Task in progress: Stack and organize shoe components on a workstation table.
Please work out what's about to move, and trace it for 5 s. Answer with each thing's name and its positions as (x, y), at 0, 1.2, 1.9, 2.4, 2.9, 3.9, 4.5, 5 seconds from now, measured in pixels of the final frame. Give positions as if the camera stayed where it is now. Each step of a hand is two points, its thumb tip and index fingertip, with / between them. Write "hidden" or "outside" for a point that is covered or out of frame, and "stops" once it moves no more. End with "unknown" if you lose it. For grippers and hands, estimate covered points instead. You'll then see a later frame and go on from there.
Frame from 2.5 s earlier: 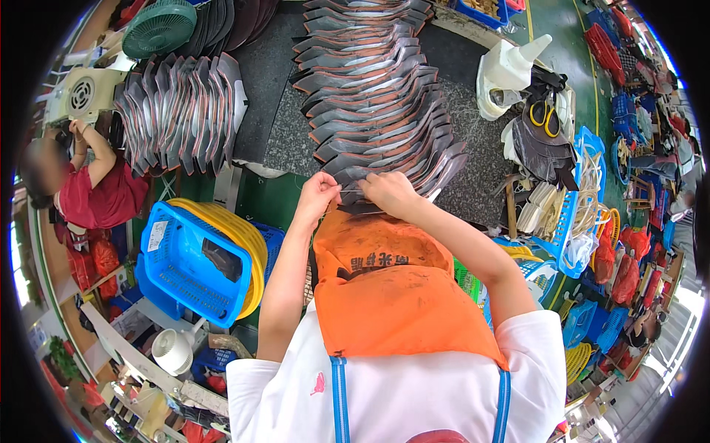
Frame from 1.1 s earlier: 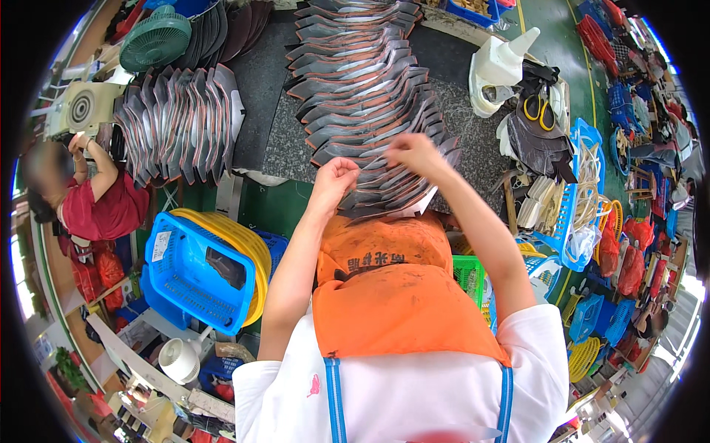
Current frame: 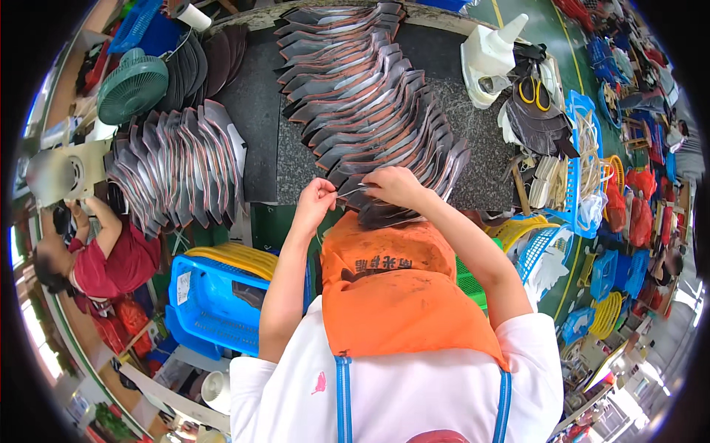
long row of grey orange-edged shoe uppers: (372, 113) (373, 113) (368, 102) (344, 102) (369, 113) (363, 107) stops
thin white string: (338, 197) hidden hidden hidden hidden (343, 178) (330, 180) (319, 182)
left hand: (336, 194)/(334, 191) (354, 177)/(340, 178) (350, 183)/(347, 183) (350, 168)/(347, 167) (361, 171)/(359, 163) (354, 138)/(349, 132) (357, 154)/(337, 153) (320, 159)/(315, 155)
right hand: (370, 194)/(368, 185) (437, 132)/(441, 123) (375, 174)/(370, 164) (382, 150)/(385, 153) (426, 139)/(431, 138) (379, 125)/(380, 125) (422, 111)/(424, 105) (353, 159)/(350, 146)

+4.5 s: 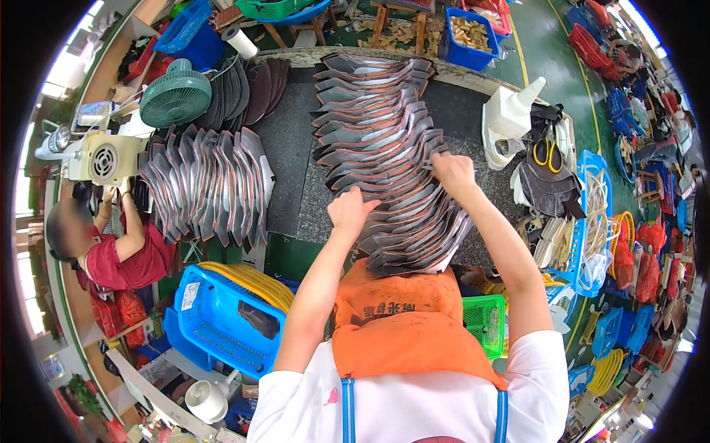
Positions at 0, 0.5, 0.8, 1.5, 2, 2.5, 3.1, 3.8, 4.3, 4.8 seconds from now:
thin white string: (345, 224) (336, 224) (362, 213) (341, 222) (346, 229) (340, 223) (340, 218) (322, 215) (333, 231) (330, 215)
left hand: (374, 203)/(355, 200) (339, 203)/(335, 199) (374, 186)/(371, 182) (341, 196)/(336, 193) (368, 188)/(368, 187) (343, 193)/(337, 190) (352, 188)/(351, 178) (316, 186)/(312, 182) (364, 173)/(359, 172) (342, 180)/(335, 176)
right hand: (437, 167)/(440, 162) (369, 207)/(368, 194) (405, 172)/(406, 170) (373, 201)/(367, 189) (417, 172)/(420, 174) (391, 178)/(388, 164) (399, 161)/(400, 161) (350, 189)/(348, 175) (417, 154)/(422, 154) (370, 175)/(368, 162)

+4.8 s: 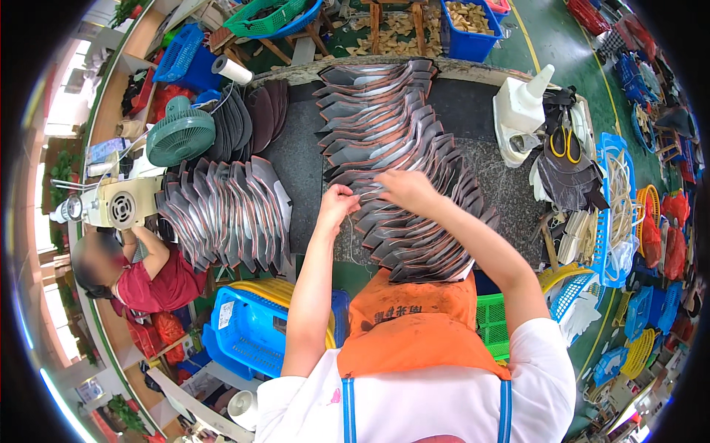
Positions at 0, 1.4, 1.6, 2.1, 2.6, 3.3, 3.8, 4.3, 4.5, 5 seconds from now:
long row of grey orange-edged shoe uppers: (394, 166) (395, 161) (396, 163) (395, 166) (395, 166) (401, 168) (390, 166) (390, 158) (383, 155) (384, 152)
thin white string: (351, 233) (348, 223) (341, 225) (356, 241) (347, 249) (356, 257) (330, 230) (336, 207) (332, 209) (329, 213)
small metal thread snips: hidden hidden hidden hidden hidden hidden hidden (355, 167) (357, 161) (391, 152)
left hand: (358, 196)/(351, 193) (344, 188)/(341, 186) (335, 191)/(330, 189) (370, 184)/(365, 166) (349, 175)/(337, 172) (339, 225)/(337, 218) (355, 168)/(354, 163) (337, 169)/(333, 165) (334, 171)/(332, 167) (285, 214)/(284, 208)
right hand: (385, 190)/(382, 176) (372, 187)/(367, 179) (365, 189)/(364, 178) (419, 154)/(422, 150) (425, 124)/(427, 117) (347, 230)/(347, 222) (412, 138)/(418, 136) (361, 170)/(359, 161) (360, 168)/(359, 157) (382, 155)/(386, 141)

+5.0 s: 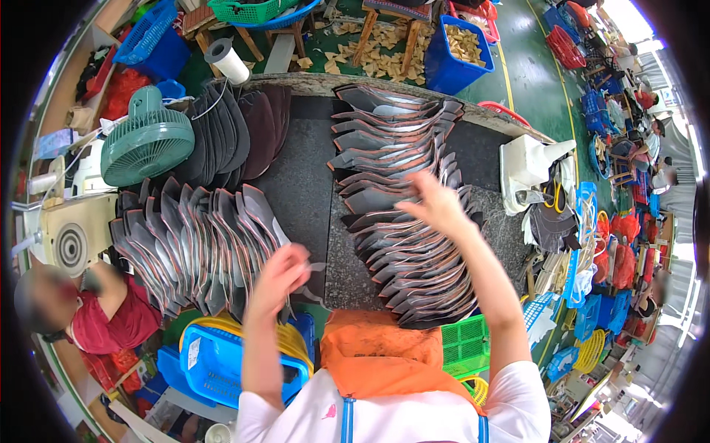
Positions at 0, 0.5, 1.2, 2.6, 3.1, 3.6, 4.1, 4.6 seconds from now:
thin white string: (342, 263) (342, 270) (373, 296) (353, 260) (368, 272) (351, 272) (345, 251) (353, 271)
small metal thread snips: (410, 199) (445, 193) hidden (381, 218) (376, 211) (372, 205) (367, 199) (426, 162)
left hand: (294, 267)/(292, 260) (366, 210)/(375, 202) (366, 250)/(375, 247) (354, 217)/(349, 213) (380, 221)/(381, 214) (360, 194)/(348, 193) (335, 210)/(330, 202) (364, 190)/(360, 183)
right hand: (402, 203)/(406, 186) (449, 204)/(453, 191) (464, 213)/(464, 205) (393, 217)/(385, 199) (411, 207)/(408, 201) (432, 172)/(436, 162) (372, 211)/(369, 197) (426, 172)/(435, 171)

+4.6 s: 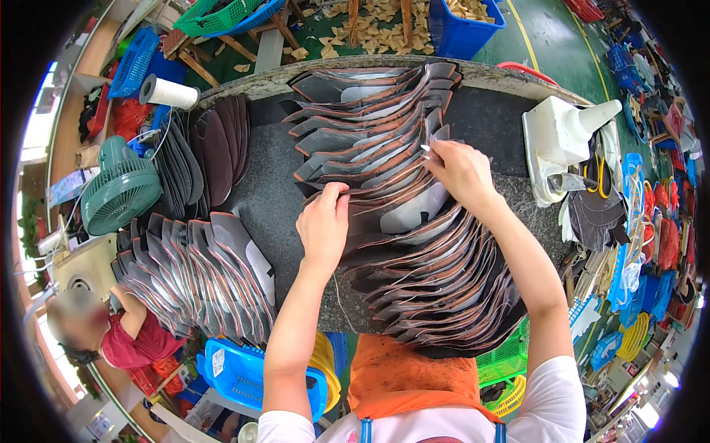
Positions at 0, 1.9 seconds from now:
thin white string: (338, 297) (334, 236)
small metal thread snips: (427, 151) (347, 178)
left hand: (347, 198)/(342, 189) (321, 176)/(317, 171)
right hand: (428, 164)/(440, 160) (362, 176)/(353, 159)

